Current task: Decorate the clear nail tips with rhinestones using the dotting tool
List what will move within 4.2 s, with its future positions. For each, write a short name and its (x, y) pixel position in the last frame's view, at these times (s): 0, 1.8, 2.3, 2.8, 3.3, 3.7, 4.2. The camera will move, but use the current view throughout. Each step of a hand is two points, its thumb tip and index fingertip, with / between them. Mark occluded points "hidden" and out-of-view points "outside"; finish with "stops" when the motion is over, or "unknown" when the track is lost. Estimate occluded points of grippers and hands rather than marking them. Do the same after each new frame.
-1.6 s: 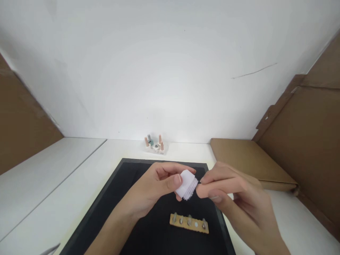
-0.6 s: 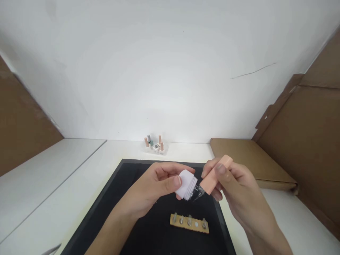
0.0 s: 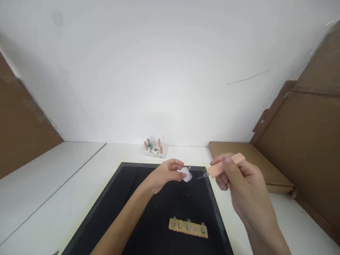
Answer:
peach-handled gel brush: (224, 166) (230, 169) (231, 169) (229, 169) (230, 168) (232, 179) (224, 191)
small white jar: (185, 174) (184, 194) stops
clear nail tip on metal stand: hidden hidden hidden hidden (168, 170) (183, 188) (188, 198)
left hand: (199, 178)/(197, 166) (168, 180)/(168, 176) unknown
right hand: (233, 156)/(225, 172) (236, 160)/(235, 178) (236, 159)/(236, 179) (235, 157)/(232, 176) (236, 157)/(236, 178) (243, 173)/(236, 188) (236, 196)/(217, 188)

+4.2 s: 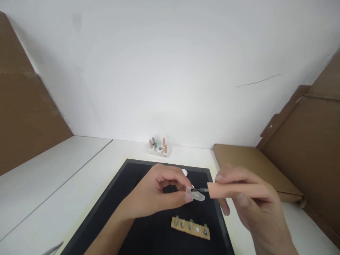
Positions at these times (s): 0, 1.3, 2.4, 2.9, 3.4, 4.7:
peach-handled gel brush: (235, 191) (229, 202) (234, 200) (230, 186) (232, 185) (242, 188)
clear nail tip on metal stand: (198, 196) (193, 189) (192, 184) (195, 181) (197, 184) (193, 183)
left hand: (205, 197)/(204, 200) (202, 190)/(203, 193) (200, 183)/(201, 190) (200, 181)/(203, 183) (201, 184)/(205, 185) (201, 180)/(207, 184)
right hand: (248, 196)/(228, 187) (228, 200)/(220, 193) (235, 209)/(218, 192) (221, 189)/(221, 193) (224, 186)/(227, 190) (231, 186)/(227, 188)

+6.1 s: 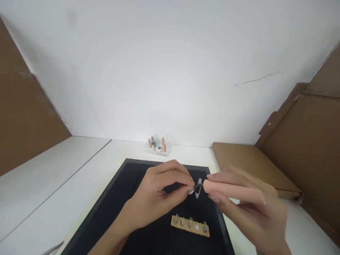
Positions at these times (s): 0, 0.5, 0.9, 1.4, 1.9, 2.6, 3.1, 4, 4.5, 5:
peach-handled gel brush: (232, 191) (230, 193) (243, 199) (235, 210) (238, 212) (243, 208) (237, 199) (242, 189) (249, 215) (240, 203)
clear nail tip on metal stand: (199, 188) (198, 186) (195, 180) (192, 174) (190, 173) (193, 179) (197, 189) (197, 191) (197, 191) (198, 194)
left hand: (201, 185)/(209, 191) (199, 182)/(208, 187) (199, 181)/(205, 185) (197, 176)/(201, 179) (195, 176)/(200, 177) (197, 180)/(203, 184) (199, 186)/(208, 192) (199, 188)/(207, 194) (199, 188)/(209, 194) (200, 189)/(209, 197)
right hand: (223, 189)/(219, 193) (221, 190)/(220, 197) (231, 193)/(223, 192) (230, 197)/(219, 202) (233, 195)/(219, 200) (230, 198)/(221, 203) (229, 190)/(218, 189) (231, 189)/(223, 182) (239, 208)/(229, 224) (235, 194)/(229, 205)

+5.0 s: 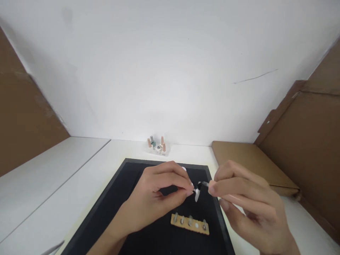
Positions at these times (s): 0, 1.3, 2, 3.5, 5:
peach-handled gel brush: (239, 200) (238, 209) (248, 205) (235, 199) (230, 197)
clear nail tip on metal stand: (198, 193) (199, 190) (198, 194) (188, 186) (187, 177)
left hand: (200, 187)/(208, 195) (202, 186)/(210, 196) (200, 189)/(208, 199) (203, 185)/(206, 191) (201, 180)/(201, 183)
right hand: (235, 192)/(228, 203) (234, 198)/(226, 214) (242, 198)/(232, 213) (229, 192)/(219, 199) (226, 191)/(216, 193)

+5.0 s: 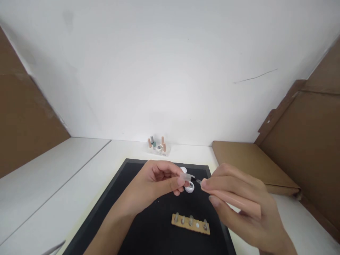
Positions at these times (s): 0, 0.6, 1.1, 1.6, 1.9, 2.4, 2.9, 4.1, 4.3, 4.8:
peach-handled gel brush: (228, 197) (220, 180) (222, 176) (222, 182) (226, 178) (223, 181) (231, 182) (233, 181) (228, 183) (232, 181)
left hand: (200, 180)/(200, 183) (202, 175)/(201, 176) (203, 179)/(201, 180) (203, 180)/(202, 181) (202, 183)/(202, 183) (203, 179)/(202, 180) (201, 176)/(201, 179) (202, 179)/(202, 180) (206, 181)/(204, 182) (205, 181)/(205, 182)
right hand: (225, 191)/(214, 193) (213, 179)/(210, 189) (217, 173)/(214, 182) (217, 179)/(218, 189) (220, 172)/(219, 181) (217, 176)/(215, 183) (226, 177)/(224, 186) (228, 175)/(225, 183) (224, 178)/(222, 188) (224, 176)/(225, 187)

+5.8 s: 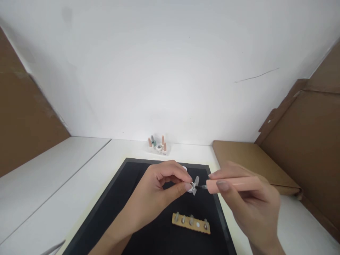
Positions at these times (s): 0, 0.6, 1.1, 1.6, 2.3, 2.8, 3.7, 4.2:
peach-handled gel brush: (232, 185) (226, 188) (229, 200) (236, 212) (236, 200) (235, 195) (238, 196) (236, 188)
clear nail tip on metal stand: (196, 184) (198, 186) (195, 190) (194, 191) (190, 186) (191, 197) (193, 200) (195, 201)
left hand: (204, 184)/(208, 186) (204, 187)/(208, 187) (207, 191)/(207, 191) (208, 193)/(207, 193) (206, 189)/(205, 189) (207, 193)/(209, 197) (207, 196)/(210, 201) (204, 195)/(210, 200)
right hand: (225, 180)/(231, 195) (221, 182)/(226, 199) (226, 193)/(226, 206) (228, 199)/(224, 211) (230, 183)/(223, 194) (229, 185)/(230, 199) (231, 186)/(236, 202) (230, 182)/(235, 198)

